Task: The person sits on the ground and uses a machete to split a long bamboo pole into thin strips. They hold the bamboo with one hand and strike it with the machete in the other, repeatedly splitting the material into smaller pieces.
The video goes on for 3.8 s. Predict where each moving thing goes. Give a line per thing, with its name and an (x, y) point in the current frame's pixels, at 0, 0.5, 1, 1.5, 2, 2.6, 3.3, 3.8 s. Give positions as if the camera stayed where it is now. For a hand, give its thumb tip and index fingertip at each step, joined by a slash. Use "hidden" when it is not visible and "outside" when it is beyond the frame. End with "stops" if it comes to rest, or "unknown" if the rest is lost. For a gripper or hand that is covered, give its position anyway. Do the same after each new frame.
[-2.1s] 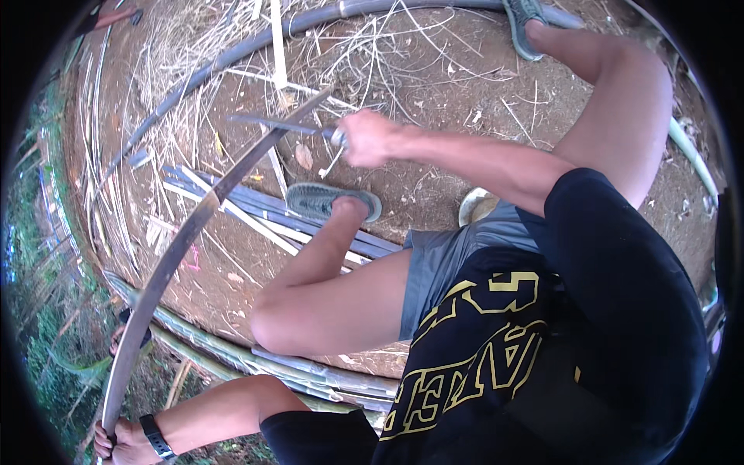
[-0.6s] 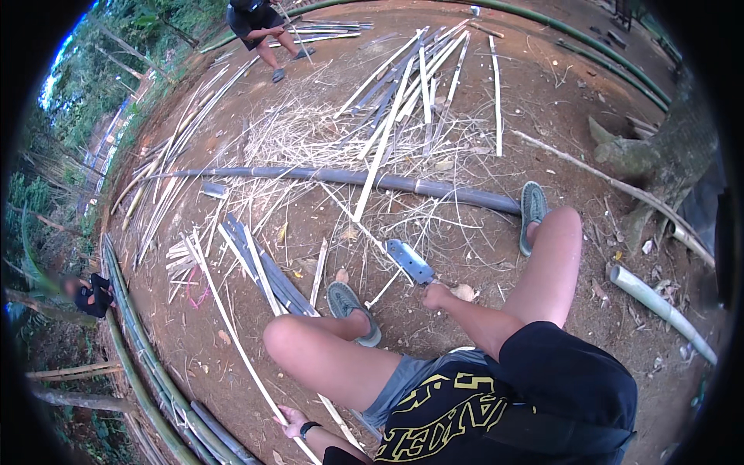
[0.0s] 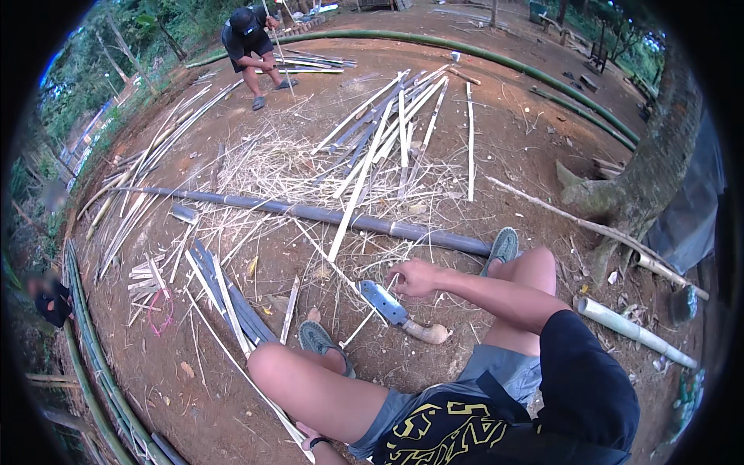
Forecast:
bamboo strip with dark back: (263, 396) (244, 352) stops
left hand: (289, 436)/(291, 421) (170, 345)/(184, 331) (348, 316)/(330, 298) (381, 304)/(365, 276) (397, 298)/(382, 269) (396, 301)/(383, 273) (394, 302)/(380, 275) (382, 313)/(377, 287)
right hand: (397, 293)/(391, 280) (382, 278)/(381, 285) (399, 310)/(387, 287) (410, 305)/(397, 283) (407, 305)/(396, 285) (408, 309)/(394, 287) (407, 311)/(394, 291) (400, 302)/(400, 285)

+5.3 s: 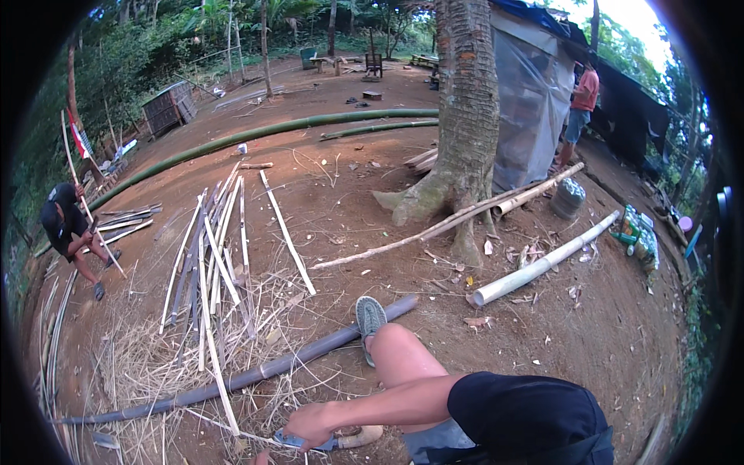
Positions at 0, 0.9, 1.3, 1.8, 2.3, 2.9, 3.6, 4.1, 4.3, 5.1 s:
left hand: outside/(270, 451) outside/(254, 448) (283, 461)/(253, 442) (321, 458)/(282, 432) outside/(208, 450) outside/(215, 454) outside/(218, 452) stops
right hand: (310, 451)/(295, 434) (312, 451)/(293, 436) (313, 456)/(297, 446) outside/(287, 462) (314, 461)/(295, 446) stops

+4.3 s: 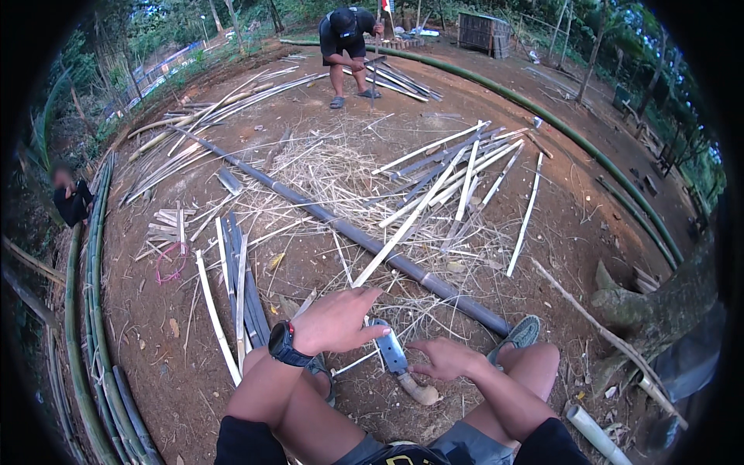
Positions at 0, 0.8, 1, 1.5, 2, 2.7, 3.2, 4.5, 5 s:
wide pale bamboo strip: (413, 217) (413, 217) (413, 217) (413, 217) (413, 217) (413, 217) (413, 217) (440, 231) (432, 229)
left hand: (387, 331)/(376, 290) (388, 332)/(378, 291) (388, 332)/(379, 292) (388, 327)/(381, 290) (353, 299)/(346, 278) (370, 315)/(370, 298) (364, 322)/(351, 313) (409, 299)/(410, 305) (385, 304)/(377, 311)
right hand: (412, 369)/(411, 344) (412, 371)/(410, 346) (413, 371)/(410, 347) (413, 369)/(412, 345) (406, 349)/(416, 345) (396, 330)/(395, 321) (411, 355)/(417, 339) (418, 358)/(417, 338) (426, 342)/(423, 319)

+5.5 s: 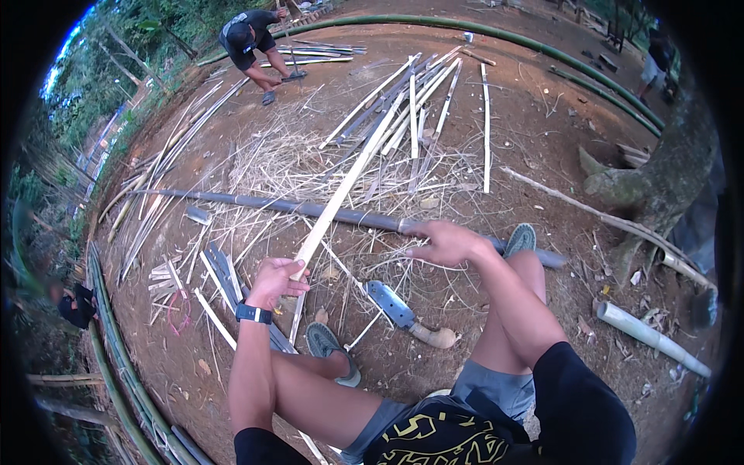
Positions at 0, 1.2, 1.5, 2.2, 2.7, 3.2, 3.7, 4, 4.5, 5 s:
wide pale bamboo strip: (352, 178) (326, 177) (319, 175) (310, 170) (293, 177) (319, 223) (359, 236) (350, 225) (319, 207) (318, 210)
left hand: (302, 259)/(304, 267) (276, 232)/(284, 242) (271, 228)/(277, 229) (245, 230)/(258, 224) (212, 256)/(224, 249) (265, 308)/(263, 284) (339, 329)/(340, 309) (322, 315)/(323, 296) (276, 289)/(293, 283) (273, 297)/(289, 291)
right hand: (412, 253)/(411, 230) (532, 311)/(519, 307) (536, 313)/(522, 309) (538, 313)/(524, 314) (539, 317)/(527, 316) (543, 316)/(531, 319) (542, 317)/(532, 319) (547, 310)/(540, 311) (403, 292)/(409, 287) (430, 352)/(437, 333)

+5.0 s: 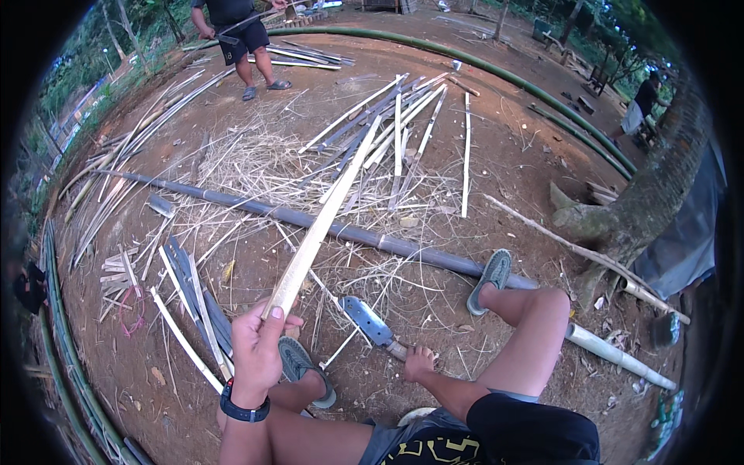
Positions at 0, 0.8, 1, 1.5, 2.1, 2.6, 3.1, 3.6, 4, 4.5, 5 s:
machete with wooden handle: (378, 332) (379, 333) (378, 333) (365, 330) (300, 218) (296, 264) (317, 235) (302, 249) (316, 242) (318, 243) (333, 225)
wide pale bamboo strip: (329, 212) (329, 212) (325, 209) (307, 188) (318, 190) (337, 187) (341, 190) (333, 192) (333, 196) (335, 195) (343, 189)
left hand: (281, 307)/(295, 300) (286, 309)/(300, 302) (279, 303)/(293, 296) (224, 260)/(252, 255) (246, 252)/(263, 258) (264, 262)/(277, 277) (265, 260)/(280, 282) (259, 257)/(280, 277) (269, 258)/(286, 271) (259, 261)/(280, 277) (251, 265)/(265, 281)
right hand: (407, 370)/(414, 351) (404, 360)/(407, 346) (400, 364)/(405, 345) (377, 356)/(386, 349) (349, 284)/(357, 257) (364, 298)/(368, 272) (355, 282)/(366, 267) (356, 294)/(365, 271) (355, 292)/(364, 270) (362, 285)/(371, 266) (369, 273)/(375, 256)

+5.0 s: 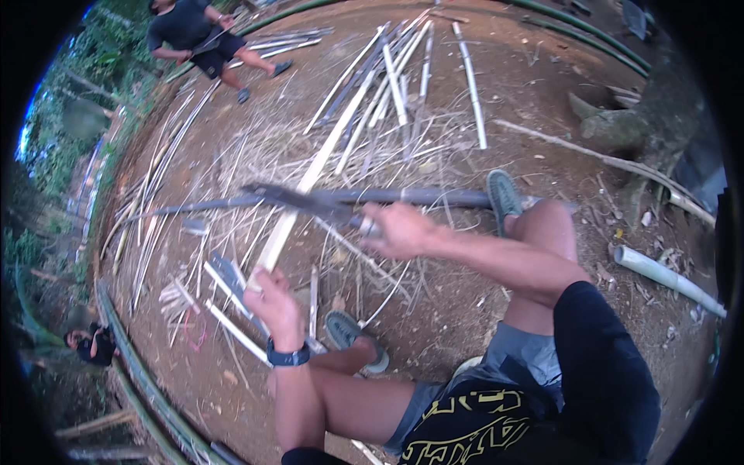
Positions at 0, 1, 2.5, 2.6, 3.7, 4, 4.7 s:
machete with wooden handle: (316, 208) (303, 241) (316, 232) (300, 288) (379, 183) (365, 185) (294, 227)
wide pale bamboo strip: (314, 172) (316, 170) (314, 197) (312, 201) (289, 207) (281, 204) (293, 187)
left hand: (254, 269)/(271, 279) (259, 276)/(279, 291) (259, 317)/(278, 316) (257, 320)/(277, 318) (206, 350)/(220, 341) (187, 344)/(182, 309) (172, 335)/(200, 346)
right hand: (366, 242)/(371, 223) (389, 253)/(376, 243) (401, 251)/(385, 248) (396, 261)/(377, 261) (390, 215)/(396, 215) (375, 224)/(378, 218) (335, 270)/(351, 254)

